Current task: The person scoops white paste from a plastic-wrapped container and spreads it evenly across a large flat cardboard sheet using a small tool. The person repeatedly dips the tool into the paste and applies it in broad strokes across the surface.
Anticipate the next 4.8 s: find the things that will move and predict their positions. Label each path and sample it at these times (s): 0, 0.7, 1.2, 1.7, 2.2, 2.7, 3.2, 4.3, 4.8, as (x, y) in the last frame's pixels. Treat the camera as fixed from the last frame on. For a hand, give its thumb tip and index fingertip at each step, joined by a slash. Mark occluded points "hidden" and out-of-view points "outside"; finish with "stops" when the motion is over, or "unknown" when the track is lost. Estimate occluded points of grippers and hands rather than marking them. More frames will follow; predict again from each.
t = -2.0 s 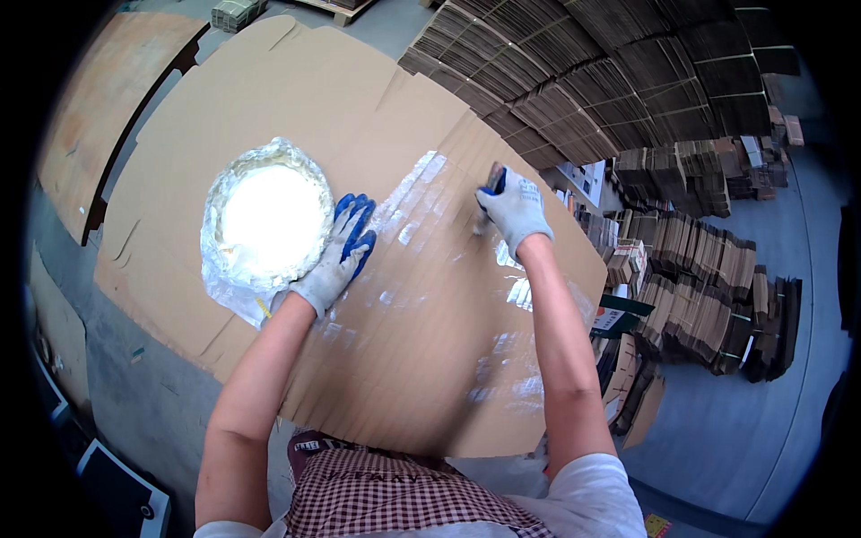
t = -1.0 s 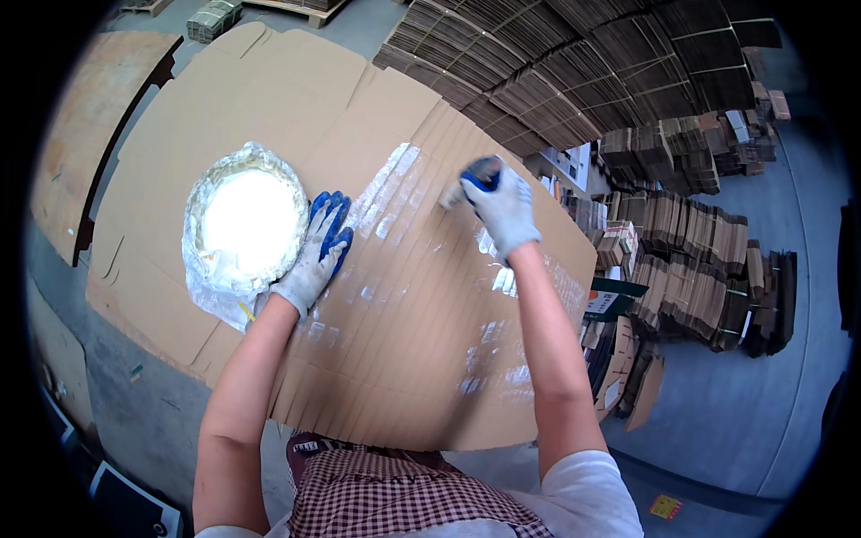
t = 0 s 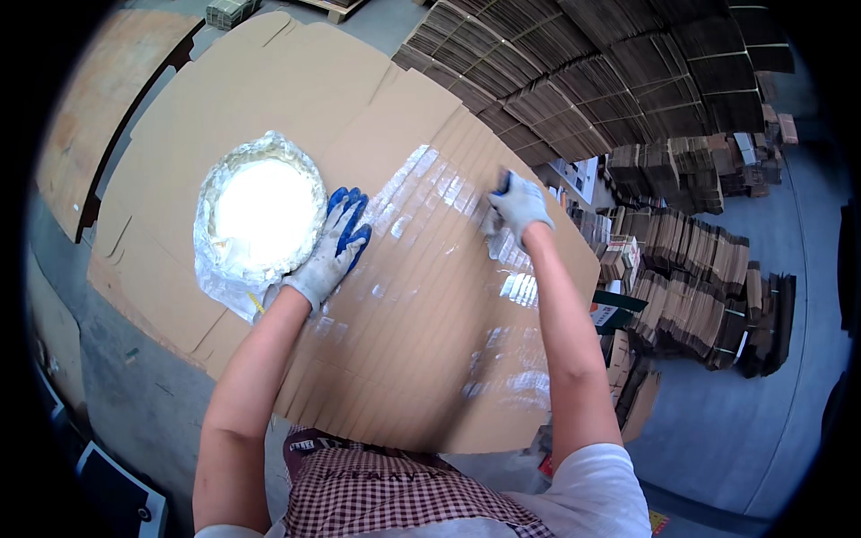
glue brush: (498, 202) (443, 182) (472, 207) (439, 239) (496, 237) (531, 251) (512, 218) (569, 272) (477, 276)
right hand: (491, 192)/(501, 182) (435, 179)/(447, 172) (466, 204)/(481, 193) (440, 258)/(449, 236) (498, 251)/(504, 233) (523, 255)/(533, 248) (512, 211)/(522, 219) (568, 263)/(580, 267) (470, 287)/(482, 272)

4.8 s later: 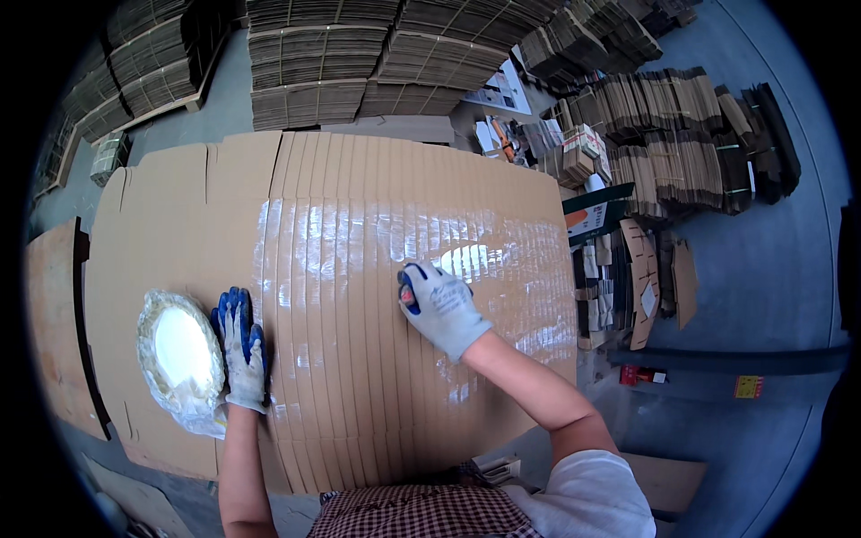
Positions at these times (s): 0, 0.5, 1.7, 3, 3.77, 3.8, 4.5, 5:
glue brush: (408, 281) (439, 260) (543, 245) (392, 284) (390, 343) (368, 357) (447, 265) (315, 347)
right hand: (406, 296)/(411, 273) (437, 266)/(449, 246) (537, 238)/(546, 240) (399, 294)/(402, 269) (406, 356)/(400, 330) (388, 369)/(378, 344) (440, 272)/(445, 250) (317, 363)/(310, 332)

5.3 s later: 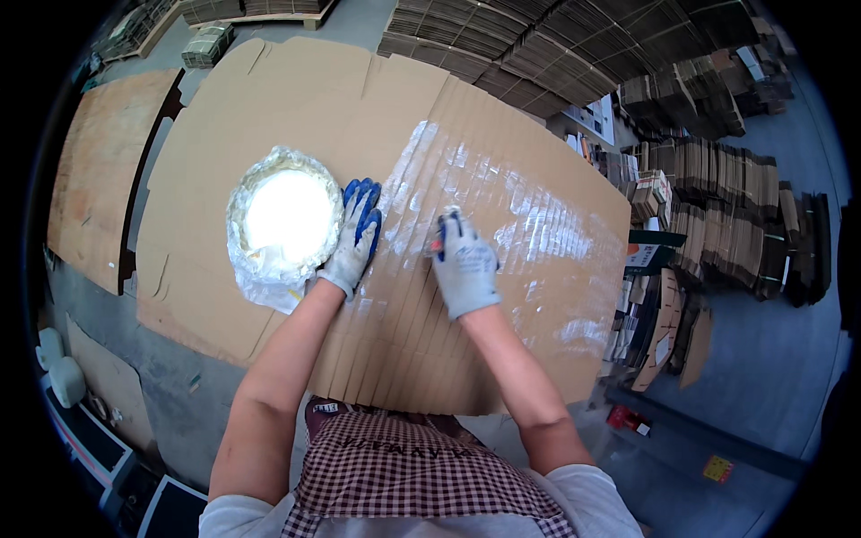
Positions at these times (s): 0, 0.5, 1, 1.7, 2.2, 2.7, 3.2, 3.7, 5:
glue brush: (443, 233) (527, 235) (504, 226) (520, 203) (525, 173) (455, 125) (442, 126) (445, 263) (549, 352)
left hand: (374, 217)/(376, 190) (376, 217)/(379, 190) (376, 220)/(376, 191) (382, 224)/(379, 192) (389, 227)/(382, 193) (394, 229)/(388, 192) (399, 230)/(390, 192) (384, 222)/(382, 191) (433, 356)/(449, 336)
right hand: (428, 251)/(436, 218) (514, 240)/(525, 226) (508, 229)/(512, 217) (522, 206)/(530, 203) (514, 172)/(525, 165) (453, 126)/(465, 122) (436, 128)/(444, 125) (445, 274)/(460, 255) (539, 353)/(551, 350)

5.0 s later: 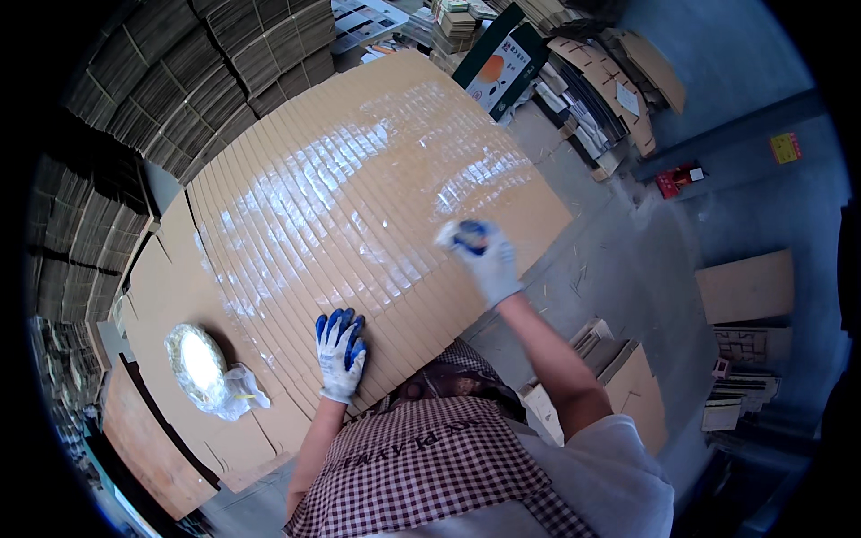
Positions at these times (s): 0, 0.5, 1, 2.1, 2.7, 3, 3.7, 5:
glue brush: (461, 237) (453, 205) (440, 192) (348, 230) (339, 166) (333, 162) (313, 176) (389, 133)
left hand: (363, 346)/(361, 320) (356, 340)/(352, 324) (354, 342)/(352, 328) (371, 349)/(361, 326) (379, 348)/(368, 325) (381, 346)/(371, 324) stops
right hand: (449, 249)/(465, 232) (451, 214)/(457, 197) (431, 208)/(434, 187) (346, 232)/(354, 219) (325, 176)/(338, 162) (322, 170)/(335, 155) (308, 179)/(312, 169) (383, 137)/(388, 127)

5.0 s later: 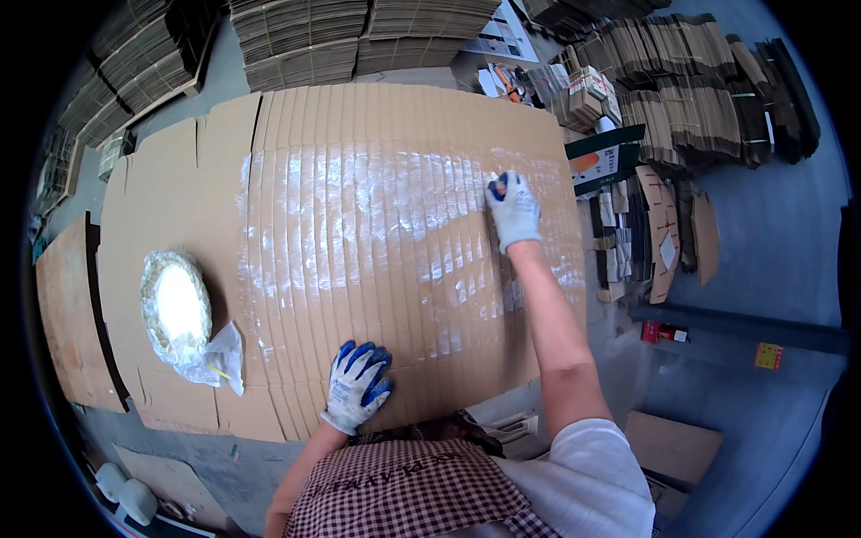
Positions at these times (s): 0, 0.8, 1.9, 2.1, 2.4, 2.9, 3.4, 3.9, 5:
glue brush: (498, 190) (487, 168) (445, 225) (392, 248) (386, 310) (414, 264) (458, 269) (445, 245) (472, 260)
right hand: (490, 190)/(501, 184) (481, 167)/(492, 163) (435, 229)/(441, 211) (395, 268)/(393, 249) (390, 306)/(395, 293) (415, 289)/(414, 265) (452, 284)/(456, 256) (453, 246)/(455, 227) (468, 266)/(471, 259)

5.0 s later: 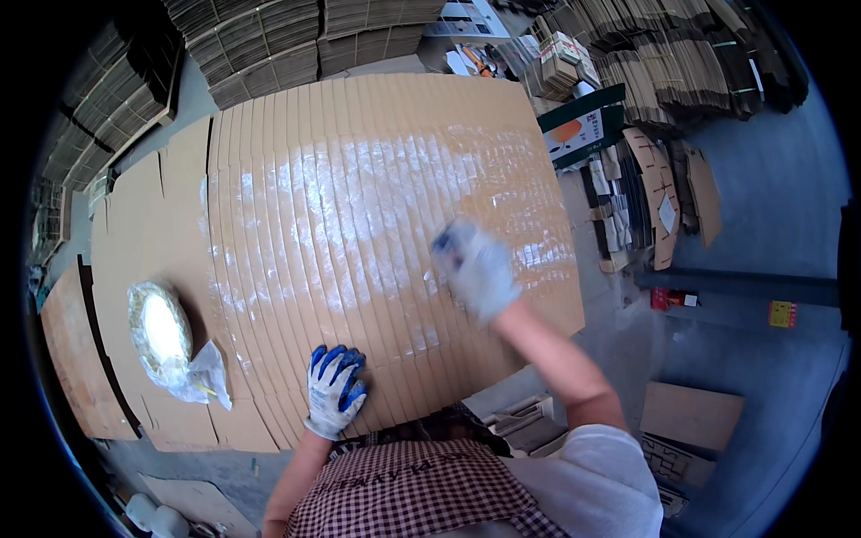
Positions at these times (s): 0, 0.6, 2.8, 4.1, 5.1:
glue brush: (447, 246) (477, 222) (476, 266) (535, 248) (551, 280)
left hand: (365, 388)/(361, 363) (362, 387)/(360, 360) (362, 382)/(354, 353) (488, 392)/(502, 360) (486, 396)/(500, 362)
right hand: (444, 253)/(446, 245) (473, 248)/(477, 232) (468, 294)/(468, 274) (532, 264)/(538, 251) (546, 296)/(550, 280)

